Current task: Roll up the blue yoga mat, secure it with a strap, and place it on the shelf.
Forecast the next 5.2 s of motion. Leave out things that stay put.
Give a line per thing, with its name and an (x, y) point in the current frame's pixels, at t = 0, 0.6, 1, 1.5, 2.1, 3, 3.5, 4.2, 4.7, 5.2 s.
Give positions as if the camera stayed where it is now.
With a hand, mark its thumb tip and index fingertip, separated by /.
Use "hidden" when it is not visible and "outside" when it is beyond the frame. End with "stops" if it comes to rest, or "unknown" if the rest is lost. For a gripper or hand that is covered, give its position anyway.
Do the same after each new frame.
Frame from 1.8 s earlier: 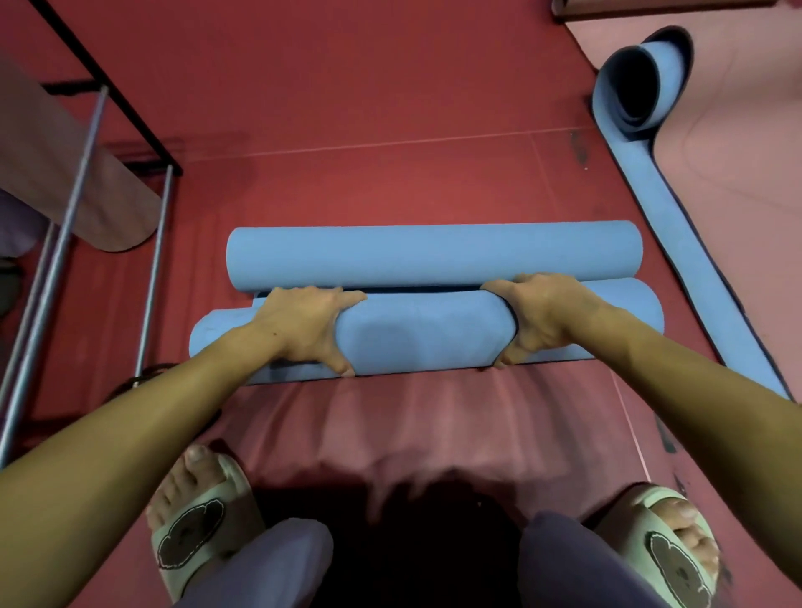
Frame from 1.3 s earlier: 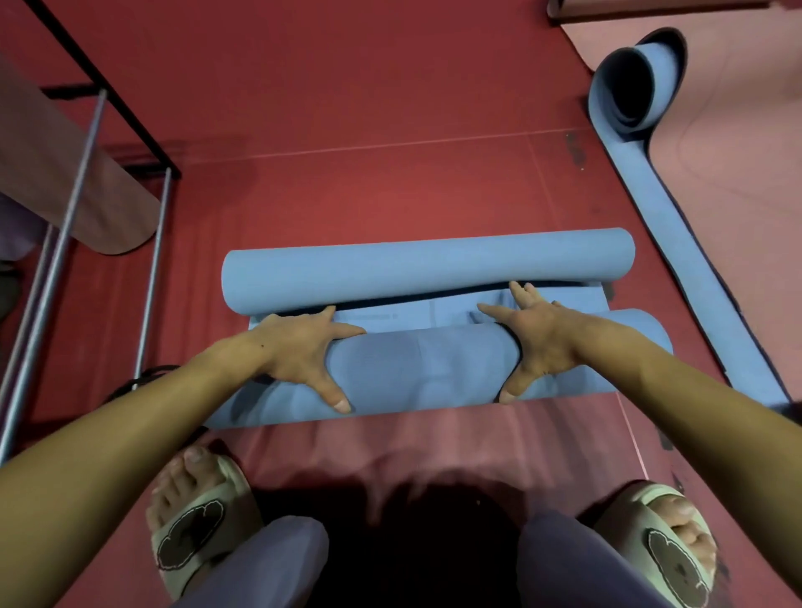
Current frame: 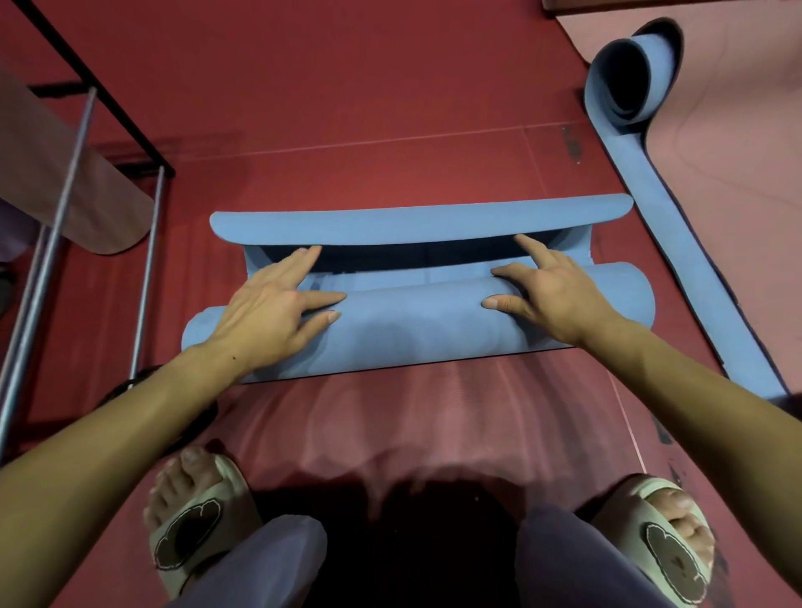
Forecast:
blue yoga mat: (424, 316) (419, 305) (417, 296) (418, 297) (421, 337) (421, 291) (418, 280) (423, 329) (422, 309) (488, 245)
left hand: (340, 310)/(340, 291) (357, 343)/(345, 272) (356, 338)/(343, 265) (346, 348)/(352, 275) (337, 358)/(349, 300) (365, 338)/(341, 266) (352, 340)/(346, 243) (378, 372)/(376, 292) (421, 358)/(417, 262) (436, 325)/(412, 224)
right hand: (485, 299)/(496, 272) (468, 330)/(489, 262) (462, 305)/(492, 249) (477, 338)/(483, 255) (480, 355)/(486, 299) (462, 316)/(497, 257) (460, 298)/(502, 235) (492, 355)/(502, 271) (517, 331)/(542, 347) (534, 237)/(556, 232)

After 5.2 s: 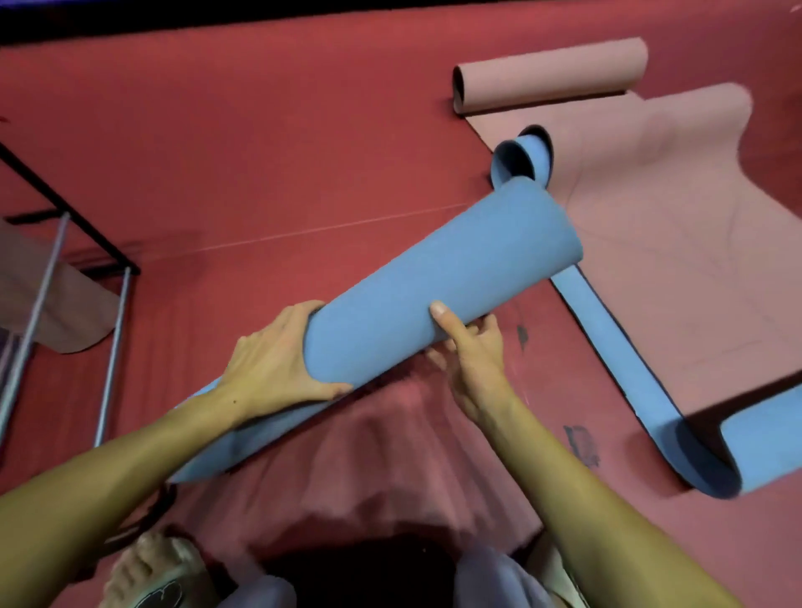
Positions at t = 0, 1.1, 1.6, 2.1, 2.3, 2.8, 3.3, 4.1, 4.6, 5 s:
blue yoga mat: (395, 320) outside hidden outside hidden outside outside (121, 319) (180, 380) (213, 347)

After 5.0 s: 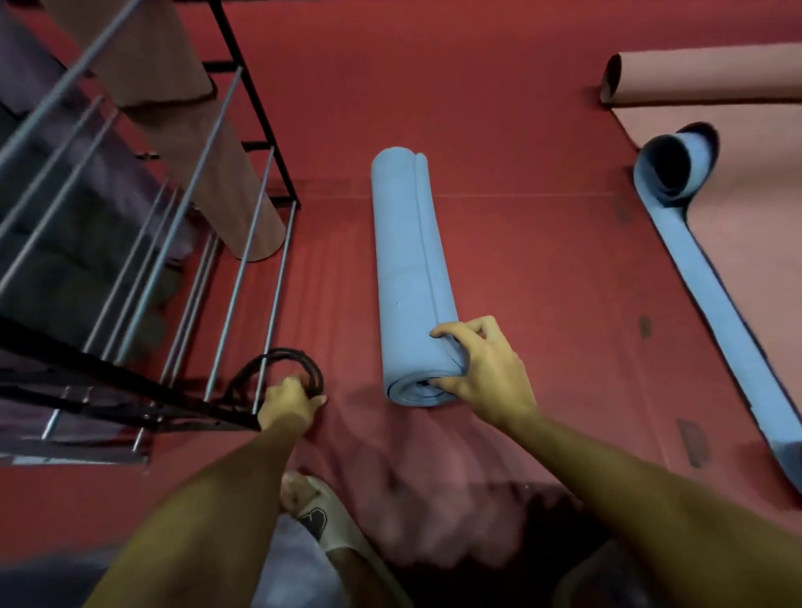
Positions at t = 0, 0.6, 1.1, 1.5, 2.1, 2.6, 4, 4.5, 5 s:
blue yoga mat: (412, 270) (411, 264) (429, 260) (471, 311) (453, 255) (434, 242) (413, 134) (413, 134) (395, 130)
black elastic loop strap: hidden (321, 397) (308, 359) (330, 213) outside outside (416, 152) (414, 209) (407, 194)
left hand: (325, 401)/(307, 393) (321, 398)/(319, 404) (292, 348)/(285, 355) (326, 168)/(316, 175) outside (431, 228)/(320, 4) (391, 147)/(358, 174) (388, 209)/(374, 210) (408, 198)/(353, 122)
right hand: (434, 382)/(437, 333) (438, 358)/(437, 306) (458, 294)/(447, 230) (495, 273)/(487, 103) (503, 64)/outside (488, 7)/(589, 8) (478, 159)/(508, 164) (455, 213)/(454, 201) (435, 218)/(474, 139)

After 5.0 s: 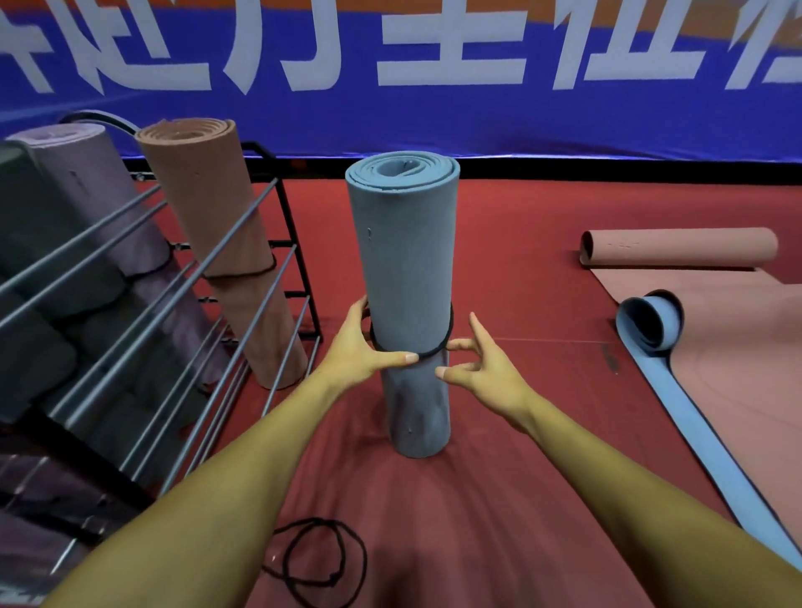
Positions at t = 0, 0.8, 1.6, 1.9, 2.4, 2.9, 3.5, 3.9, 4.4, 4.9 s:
blue yoga mat: (410, 320) (423, 307) outside outside outside (44, 150) (182, 281) (204, 269) (208, 291) (197, 292)
black elastic loop strap: (417, 355) (427, 340) outside outside (135, 210) (155, 227) (206, 323) (213, 307) (219, 332) (219, 323)
left hand: (417, 360)/(378, 298) (423, 361)/(392, 304) outside outside (30, 211)/outside (72, 235)/outside (118, 274)/(113, 255) (143, 240)/(121, 193) (143, 256)/(132, 234) (97, 219)/(78, 198)
right hand: (439, 375)/(470, 314) (433, 374)/(466, 307) (149, 145)/outside (20, 132)/(62, 1) outside outside (110, 259)/(174, 190) (156, 235)/(214, 183) (162, 245)/(207, 160) (151, 242)/(184, 183)

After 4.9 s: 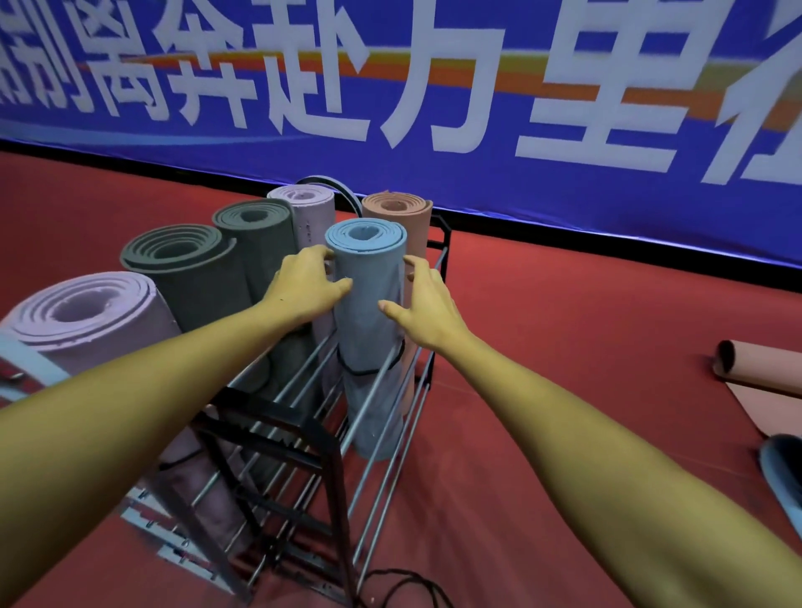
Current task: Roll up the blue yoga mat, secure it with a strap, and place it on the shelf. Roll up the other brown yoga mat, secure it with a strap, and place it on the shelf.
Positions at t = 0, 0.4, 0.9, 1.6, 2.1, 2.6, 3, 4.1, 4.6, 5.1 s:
blue yoga mat: (371, 336) (375, 365) stops
pinkish-brown yoga mat: (771, 395) (771, 395) (771, 395) (771, 395) outside outside outside outside outside (624, 436)
left hand: (351, 282)/(335, 260) (527, 320)/(527, 312) outside outside outside outside outside (662, 546)/(670, 542) (667, 452)/(666, 445) (489, 434)/(482, 428)
right hand: (378, 305)/(408, 259) (553, 347)/(565, 302) outside outside outside outside outside outside outside (741, 558)/(757, 556)

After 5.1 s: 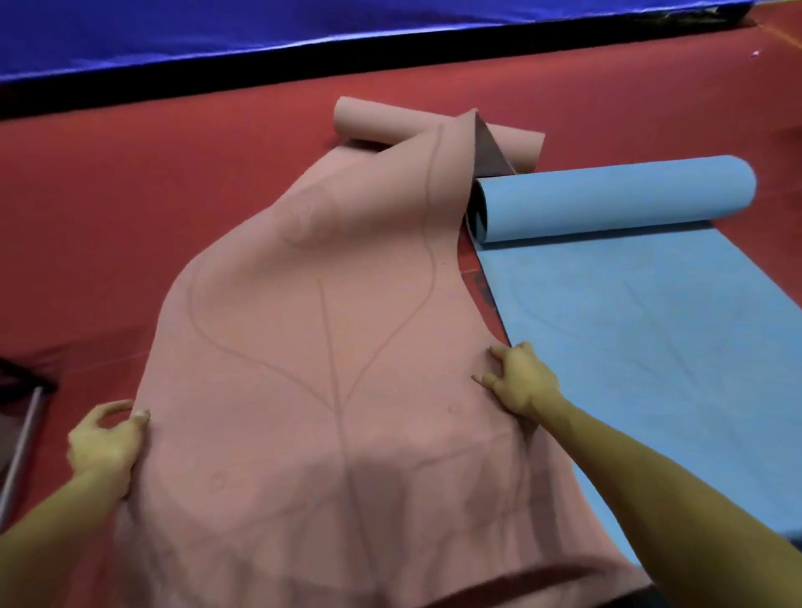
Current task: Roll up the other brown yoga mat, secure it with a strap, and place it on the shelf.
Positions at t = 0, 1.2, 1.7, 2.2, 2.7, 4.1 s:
pinkish-brown yoga mat: (326, 307) (288, 322) (318, 330) (317, 310) (314, 328) (309, 289)
left hand: (148, 416)/(137, 411) (141, 412)/(130, 405) (165, 403)/(143, 403) (153, 239)/(119, 258) (146, 232)/(145, 261) (112, 203)/(72, 197)
right hand: (475, 376)/(491, 359) (475, 378)/(474, 368) (456, 380)/(475, 358) (403, 170)/(455, 164) (446, 314)/(458, 314) (406, 169)/(446, 156)

